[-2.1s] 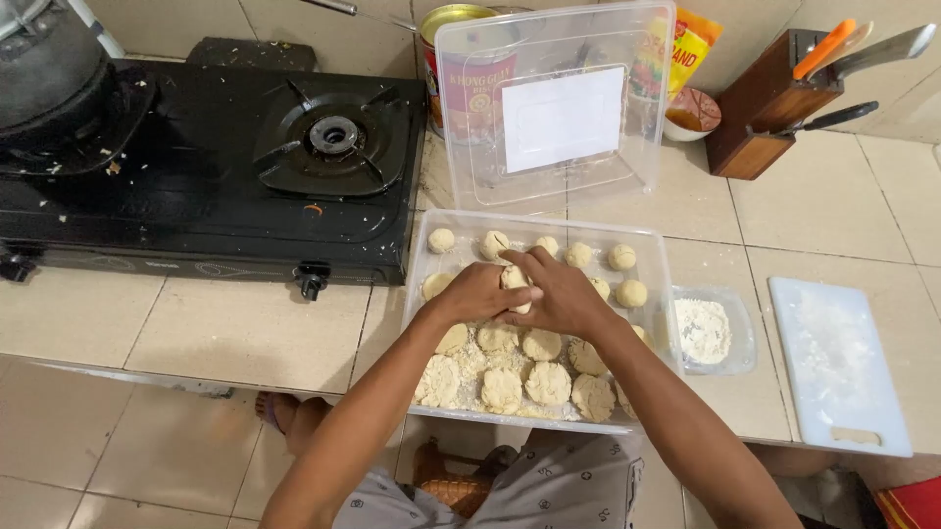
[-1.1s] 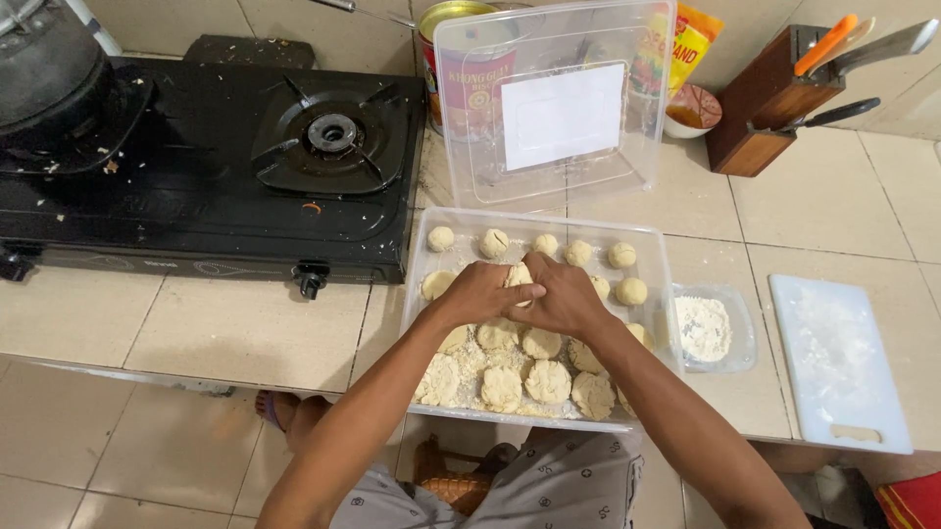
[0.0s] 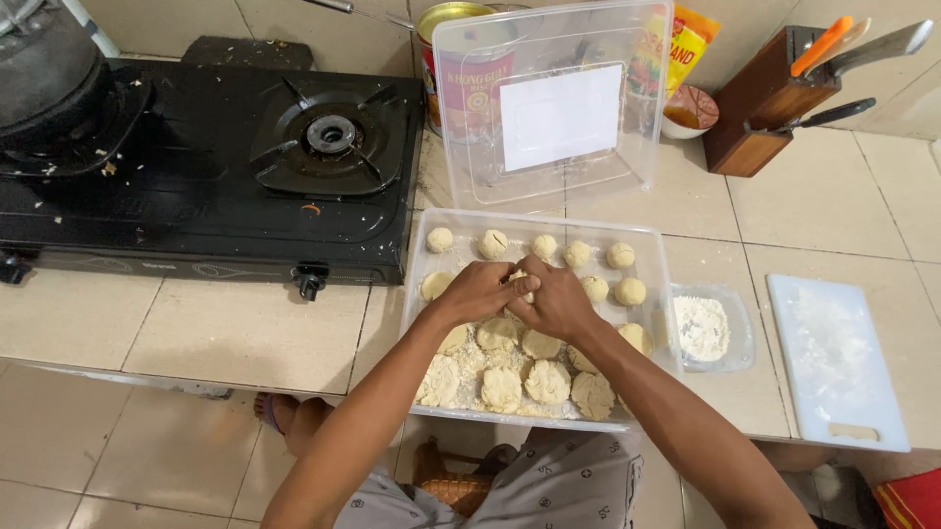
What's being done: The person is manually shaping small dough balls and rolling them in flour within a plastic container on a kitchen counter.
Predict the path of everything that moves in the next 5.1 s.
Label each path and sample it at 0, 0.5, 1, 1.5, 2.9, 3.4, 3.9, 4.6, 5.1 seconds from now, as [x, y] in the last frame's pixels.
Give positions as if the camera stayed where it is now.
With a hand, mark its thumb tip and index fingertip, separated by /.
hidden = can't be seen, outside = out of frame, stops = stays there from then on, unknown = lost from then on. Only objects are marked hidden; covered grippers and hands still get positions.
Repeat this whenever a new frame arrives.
left hand: [541, 283]/[519, 297] [535, 278]/[507, 304] [534, 278]/[500, 305] [540, 284]/[519, 274] [531, 271]/[517, 290] [528, 268]/[504, 293] [518, 250]/[513, 294] [506, 235]/[518, 272] [503, 239]/[503, 263]
right hand: [519, 288]/[519, 276] [505, 292]/[508, 253] [506, 303]/[517, 266] [503, 304]/[507, 241] [501, 297]/[515, 260] [504, 294]/[531, 271] [514, 277]/[519, 260] [520, 267]/[525, 264] [507, 286]/[504, 273]

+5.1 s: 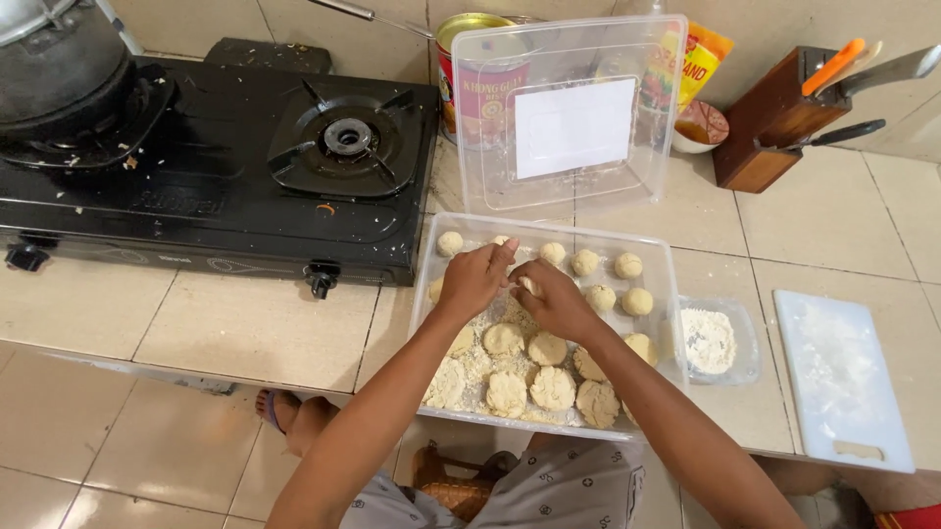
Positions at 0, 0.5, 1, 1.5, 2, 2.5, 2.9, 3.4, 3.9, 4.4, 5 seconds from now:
pale dough ball: [529, 284] [539, 282] [531, 286] [531, 287] [544, 255] [545, 261] [538, 257] [557, 268] [538, 279] [544, 279] [527, 273]
left hand: [513, 244]/[512, 268] [513, 242]/[511, 268] [513, 242]/[509, 270] [512, 242]/[509, 270] [502, 238]/[508, 264] [499, 232]/[504, 258] [498, 236]/[504, 259] [499, 233]/[505, 258] [491, 229]/[498, 251] [501, 234]/[506, 256] [511, 234]/[511, 252]
right hand: [515, 291]/[513, 278] [532, 288]/[521, 275] [512, 303]/[510, 274] [515, 306]/[515, 274] [529, 263]/[516, 260] [513, 248]/[522, 265] [522, 264]/[514, 253] [537, 262]/[540, 273] [517, 286]/[517, 275] [516, 275]/[526, 275] [507, 284]/[514, 260]

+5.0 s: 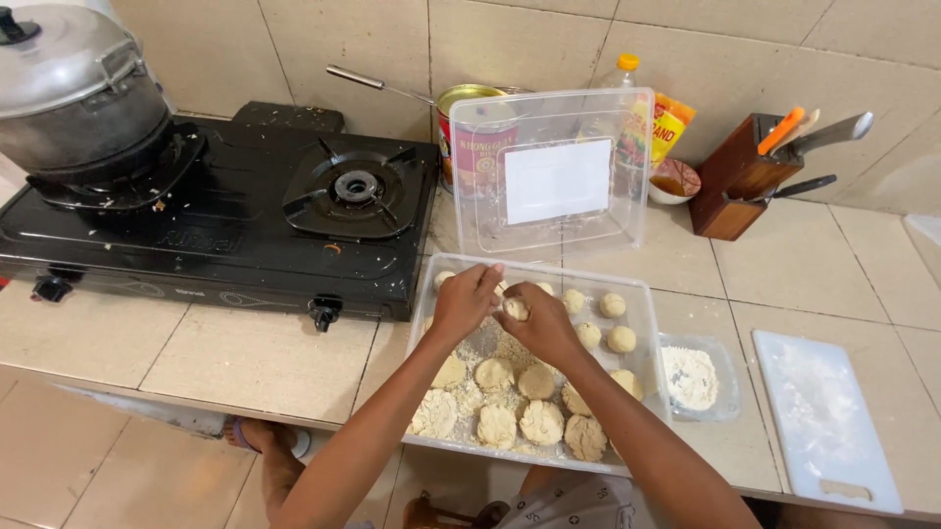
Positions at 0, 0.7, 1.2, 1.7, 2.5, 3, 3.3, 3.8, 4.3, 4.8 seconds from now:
pale dough ball: [516, 307] [535, 313] [518, 314] [527, 298] [523, 311] [520, 299] [511, 289] [511, 290] [505, 303] [506, 306]
left hand: [501, 270]/[502, 287] [503, 281]/[498, 294] [500, 287]/[497, 294] [499, 293]/[499, 292] [527, 339]/[524, 303] [516, 318]/[503, 310] [517, 311]/[512, 275] [520, 310]/[515, 275] [522, 324]/[507, 273] [520, 320]/[504, 311]
right hand: [497, 318]/[505, 295] [516, 309]/[530, 323] [498, 332]/[503, 306] [511, 313]/[515, 291] [503, 314]/[503, 262] [505, 306]/[513, 312] [516, 294]/[519, 271] [513, 288]/[511, 279] [521, 333]/[508, 283] [502, 339]/[513, 292]

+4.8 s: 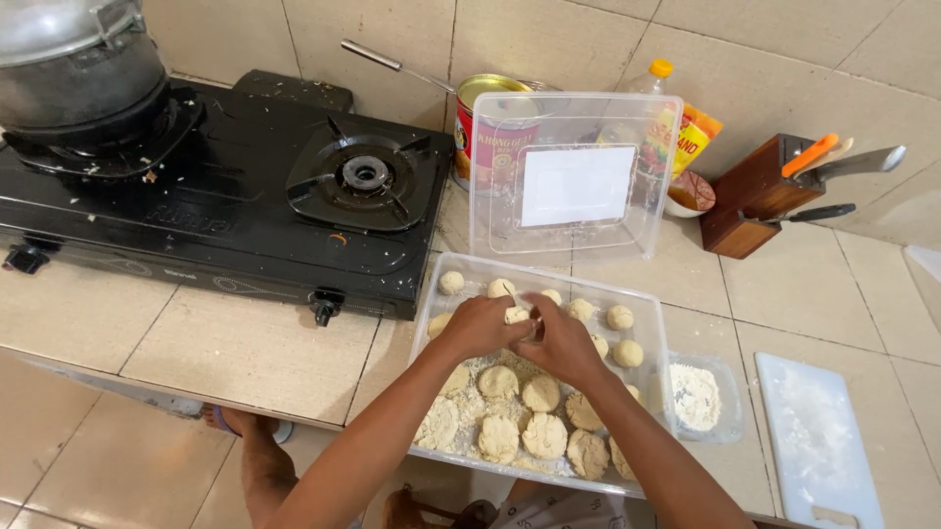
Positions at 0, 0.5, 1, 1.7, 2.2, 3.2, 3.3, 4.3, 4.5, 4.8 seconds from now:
pale dough ball: [516, 314] [519, 317] [528, 318] [529, 323] [532, 324] [541, 322] [546, 323] [555, 310] [555, 318] [559, 311]
left hand: [532, 332]/[513, 319] [534, 339]/[512, 334] [551, 342]/[517, 326] [542, 331]/[517, 338] [550, 347]/[521, 347] [525, 298]/[507, 315] [525, 299]/[507, 315] [521, 288]/[505, 309] stops
right hand: [510, 348]/[523, 299] [509, 351]/[515, 304] [521, 341]/[540, 326] [513, 345]/[529, 320] [518, 348]/[537, 332] [526, 319]/[532, 315] [526, 324]/[537, 316] [541, 314]/[539, 306] [553, 308]/[545, 300] [546, 314]/[542, 302]

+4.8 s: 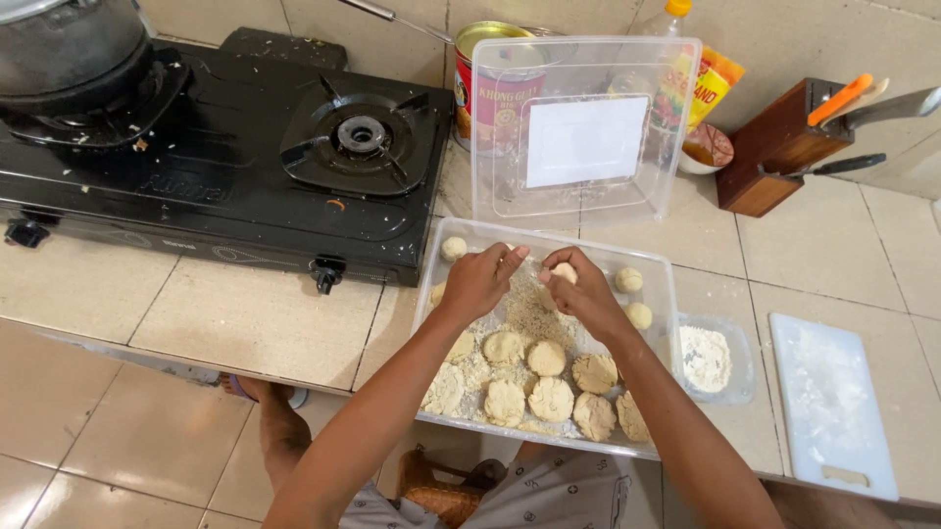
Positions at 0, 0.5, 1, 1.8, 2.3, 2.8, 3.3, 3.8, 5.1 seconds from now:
pale dough ball: [563, 275] [559, 284] [567, 276] [566, 277] [524, 293] [543, 296] [513, 304] [531, 297] [541, 301]
right hand: [549, 278]/[546, 266] [545, 292]/[536, 265] [542, 258]/[541, 275] [554, 224]/[547, 257] [506, 294]/[510, 280] [522, 268]/[525, 286] [494, 317]/[501, 300] [499, 296]/[511, 285] [516, 266]/[525, 299]

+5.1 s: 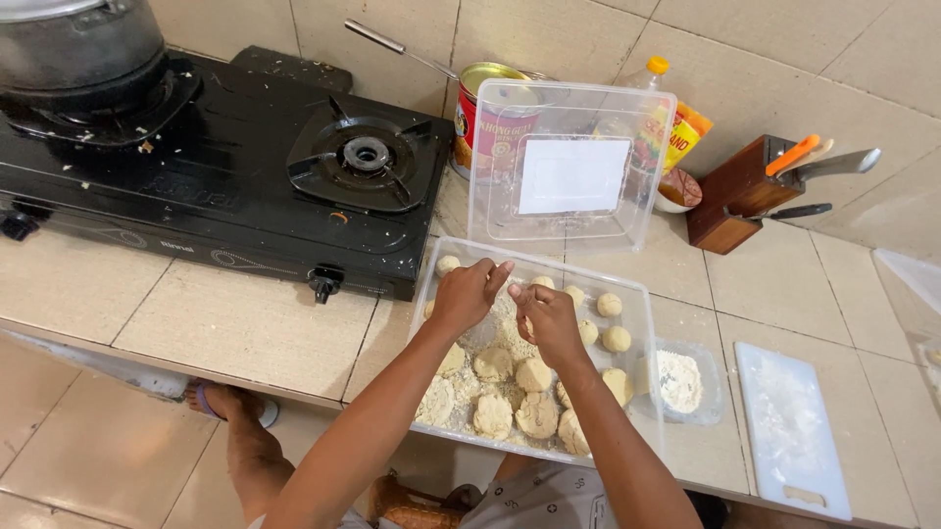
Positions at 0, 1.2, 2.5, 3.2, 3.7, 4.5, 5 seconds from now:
pale dough ball: [534, 317] [539, 310] [529, 298] [531, 311] [527, 306] [526, 314] [518, 300]
left hand: [508, 267]/[492, 285] [507, 282]/[497, 288] [534, 326]/[537, 282] [537, 332]/[532, 301] [535, 336]/[544, 284] [546, 339]/[554, 294] [534, 316]/[537, 288]
right hand: [512, 283]/[518, 315] [517, 281]/[523, 317] [516, 299]/[509, 312] [525, 300]/[510, 310] [514, 310]/[512, 322] [528, 305]/[518, 325] [546, 275]/[539, 294]

